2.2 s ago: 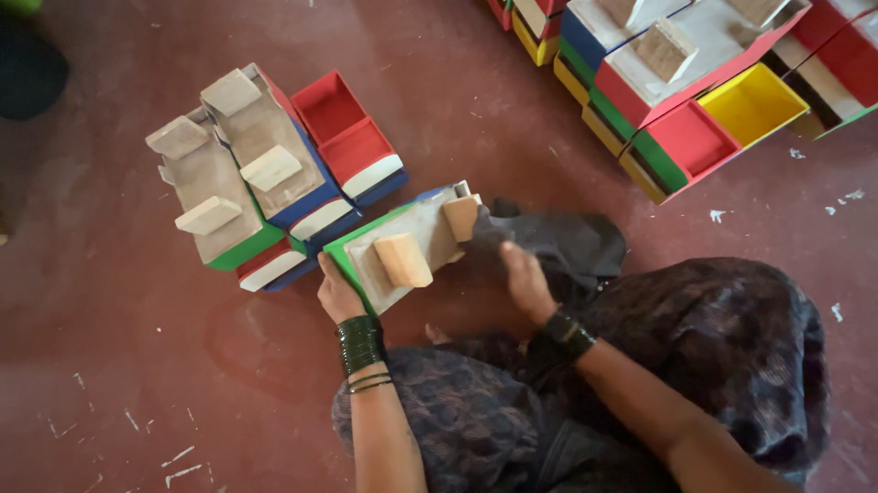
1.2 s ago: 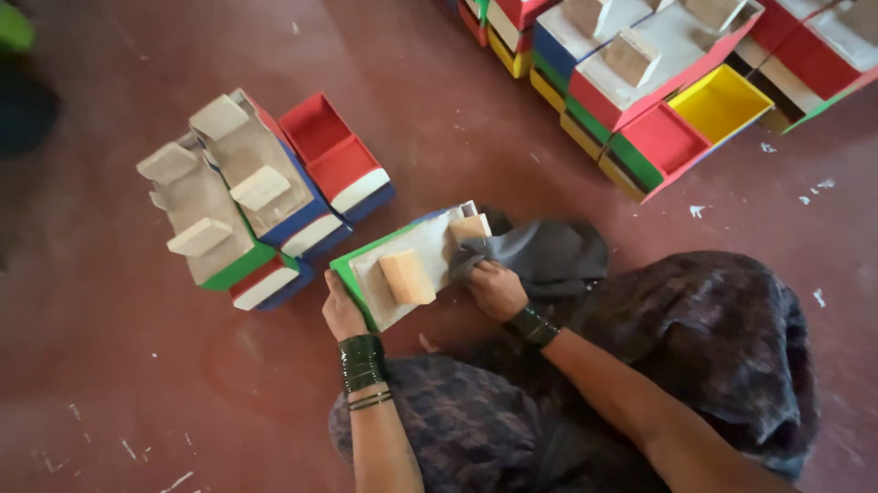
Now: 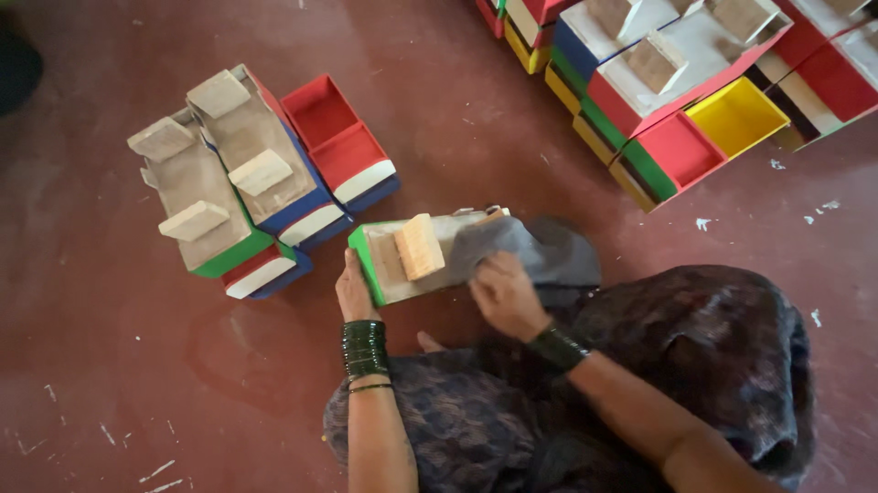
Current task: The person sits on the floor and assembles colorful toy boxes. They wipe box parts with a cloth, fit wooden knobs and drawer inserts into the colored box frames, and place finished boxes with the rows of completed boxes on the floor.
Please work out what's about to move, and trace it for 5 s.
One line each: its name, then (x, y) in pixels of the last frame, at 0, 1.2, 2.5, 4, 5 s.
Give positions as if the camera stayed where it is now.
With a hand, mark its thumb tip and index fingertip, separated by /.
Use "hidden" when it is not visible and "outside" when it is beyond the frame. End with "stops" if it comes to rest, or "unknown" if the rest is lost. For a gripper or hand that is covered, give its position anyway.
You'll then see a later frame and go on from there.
wooden toy truck body with green and yellow bed, red and blue cab: (425, 255) (434, 248) (440, 269) (433, 244) (442, 253)
dark grey wiping cloth: (532, 252) (618, 220) (556, 255) (514, 283) (501, 296)
left hand: (348, 252)/(372, 250) (347, 247)/(369, 246) (365, 254)/(381, 252) (352, 241)/(373, 241) (364, 243)/(381, 244)
right hand: (477, 284)/(478, 281) (703, 181)/(706, 172) (509, 298)/(518, 267) (510, 291)/(505, 255) (491, 298)/(487, 263)

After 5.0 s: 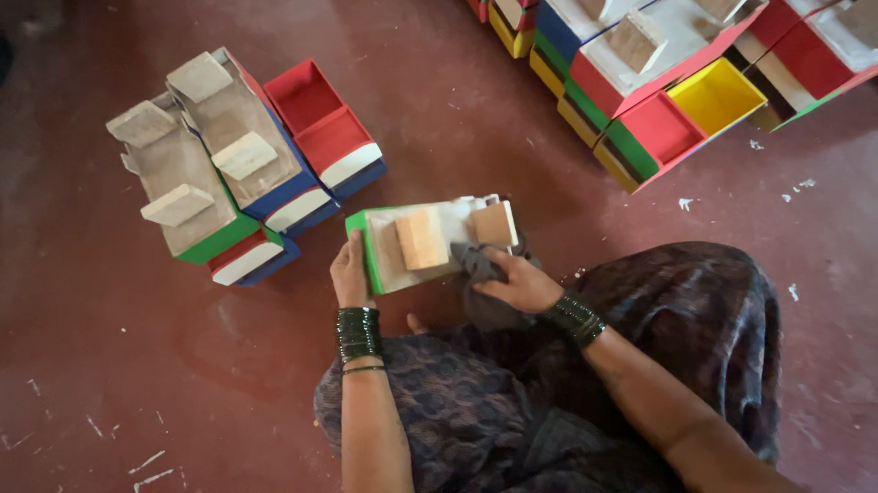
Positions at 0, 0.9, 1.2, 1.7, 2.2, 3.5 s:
wooden toy truck body with green and yellow bed, red and blue cab: (431, 244) (424, 238) (422, 239) (415, 243) (425, 264) (432, 235)
dark grey wiping cloth: (490, 285) (495, 269) (532, 257) (560, 230) (554, 234) (554, 245)
left hand: (352, 235)/(369, 236) (344, 235)/(365, 236) (342, 236)/(361, 236) (331, 244)/(347, 236) (347, 253)/(357, 248) (366, 244)/(350, 236)
right hand: (480, 288)/(475, 253) (493, 306)/(480, 272) (582, 232)/(573, 205) (592, 197)/(597, 181) (506, 258)/(516, 268) (486, 270)/(495, 252)

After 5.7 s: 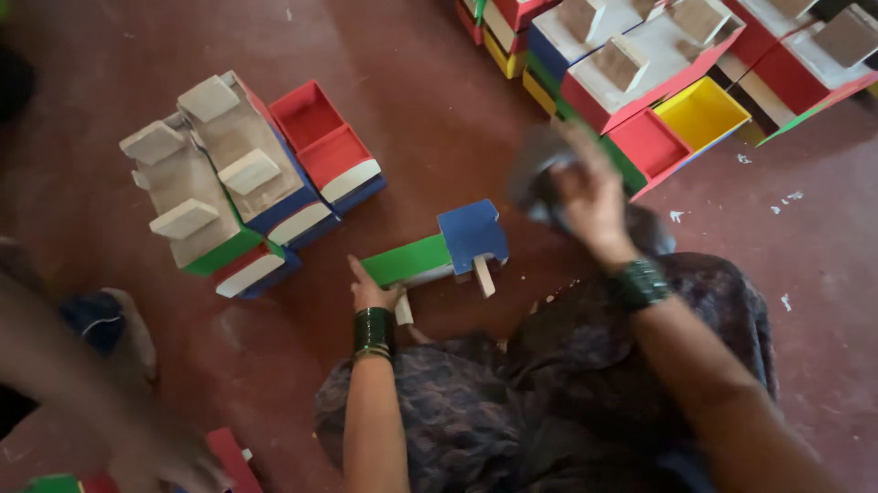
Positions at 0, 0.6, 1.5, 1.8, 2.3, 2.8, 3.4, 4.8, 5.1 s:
wooden toy truck body with green and yellow bed, red and blue cab: (436, 253) (435, 264) (438, 265) (452, 269) (452, 262) (445, 268) (443, 269) (447, 269) (452, 264)
dark grey wiping cloth: (562, 192) (579, 242) (583, 242) (582, 246) (582, 246) (568, 232) (559, 230) (595, 252) (597, 237)
left hand: (404, 289)/(344, 253) (408, 300)/(351, 262) (406, 295)/(358, 257) stops
right hand: (562, 175)/(569, 138) (476, 247)/(466, 225) (473, 233)/(467, 227) (482, 289)/(475, 287) (541, 291)/(530, 290) (590, 196)/(587, 183) (581, 217)/(576, 178) (523, 246)/(530, 237) (628, 195)/(637, 194)

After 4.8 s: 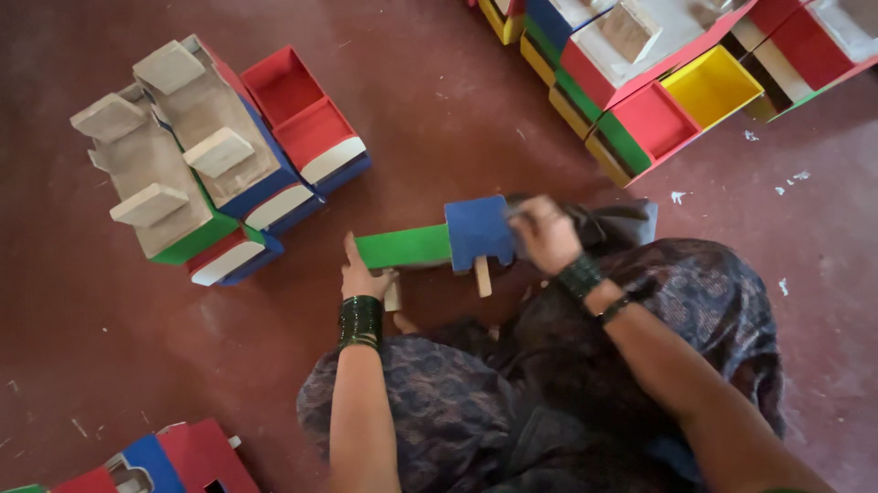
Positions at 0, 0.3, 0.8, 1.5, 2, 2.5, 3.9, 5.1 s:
wooden toy truck body with green and yellow bed, red and blue cab: (438, 242) (443, 238) (439, 236) (445, 237) (451, 236) (446, 237) (443, 240) (420, 215)
left hand: (397, 275)/(344, 231) (406, 273)/(346, 229) (403, 266)/(348, 224) (403, 262)/(354, 221) (407, 264)/(356, 218) (403, 262)/(352, 219) (397, 261)/(352, 222) (343, 239)/(322, 228)
right hand: (516, 220)/(523, 210) (626, 167)/(635, 166) (478, 213)/(476, 206) (488, 235)/(485, 230) (489, 279)/(481, 274) (512, 208)/(512, 201) (506, 267)/(519, 229) (497, 254)/(497, 243)

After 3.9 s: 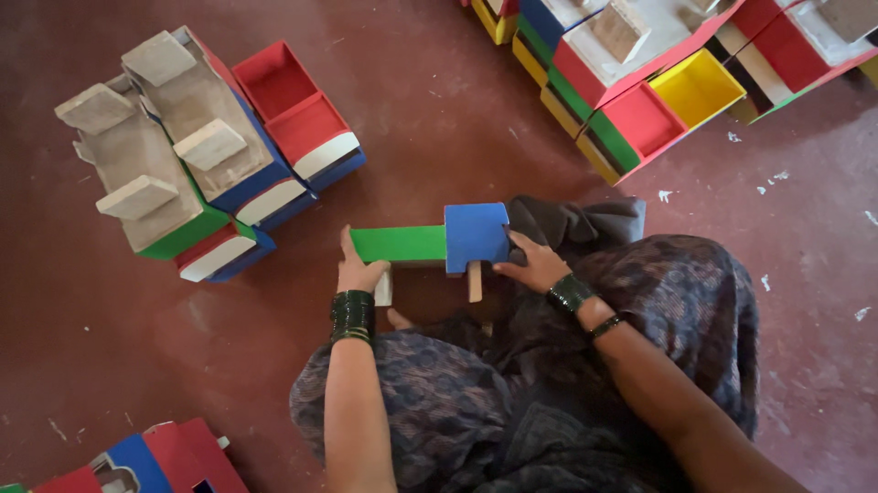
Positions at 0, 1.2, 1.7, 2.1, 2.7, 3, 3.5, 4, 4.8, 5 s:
wooden toy truck body with green and yellow bed, red and blue cab: (434, 242) (410, 217) (399, 217) (400, 225) (401, 222) (403, 220) (407, 222) (405, 217) (412, 208) (414, 204)
left hand: (387, 264)/(342, 224) (333, 241)/(311, 230) (333, 242)/(309, 228) (344, 236)/(300, 222) (359, 241)/(296, 217) (370, 240)/(315, 214) (391, 247)/(344, 216) (400, 245)/(353, 213) stops
right hand: (496, 269)/(509, 231) (487, 257)/(486, 246) (472, 273)/(475, 258) (474, 283)/(472, 273) (497, 248)/(497, 221) (480, 260)/(478, 237) (475, 271)/(473, 261) (468, 267)/(464, 251) (479, 255)/(473, 230) (484, 252)/(479, 226)

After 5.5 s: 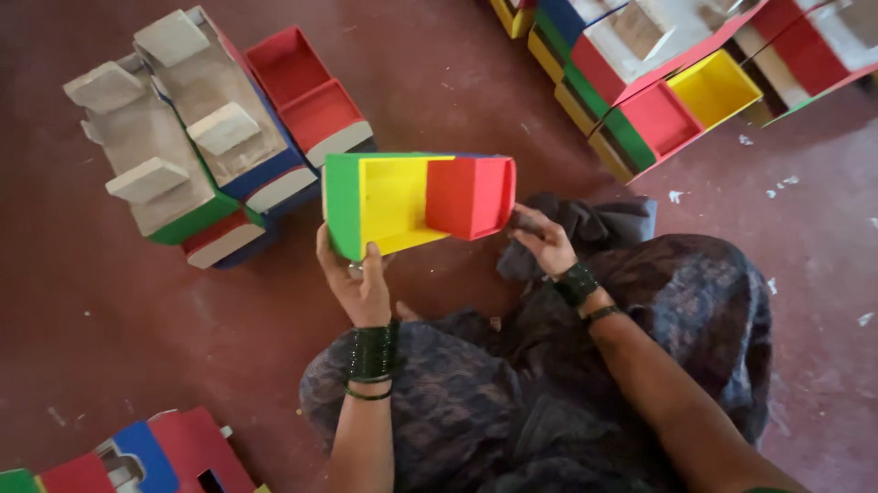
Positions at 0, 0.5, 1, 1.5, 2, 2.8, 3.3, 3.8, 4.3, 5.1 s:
wooden toy truck body with green and yellow bed, red and blue cab: (416, 200) (394, 187) (418, 212) (397, 209) (384, 208) (393, 202) (417, 206) (422, 207) (409, 211) (380, 216)
dark grey wiping cloth: (583, 227) (558, 234) (520, 243) (580, 206) (564, 210) (559, 215) (559, 215) (559, 215) (559, 215) (543, 218)
left hand: (374, 246)/(328, 223) (332, 259)/(301, 247) (355, 283)/(323, 265) (354, 278)/(313, 265) (386, 248)/(331, 230) (408, 245)/(357, 210) (430, 255)/(390, 212) (430, 252)/(395, 209) (415, 254)/(379, 214) (385, 260)/(341, 221)
right hand: (516, 233)/(515, 201) (514, 267)/(485, 246) (470, 260)/(435, 250) (579, 193)/(568, 164) (538, 225)/(531, 209) (559, 414)/(509, 420) unknown

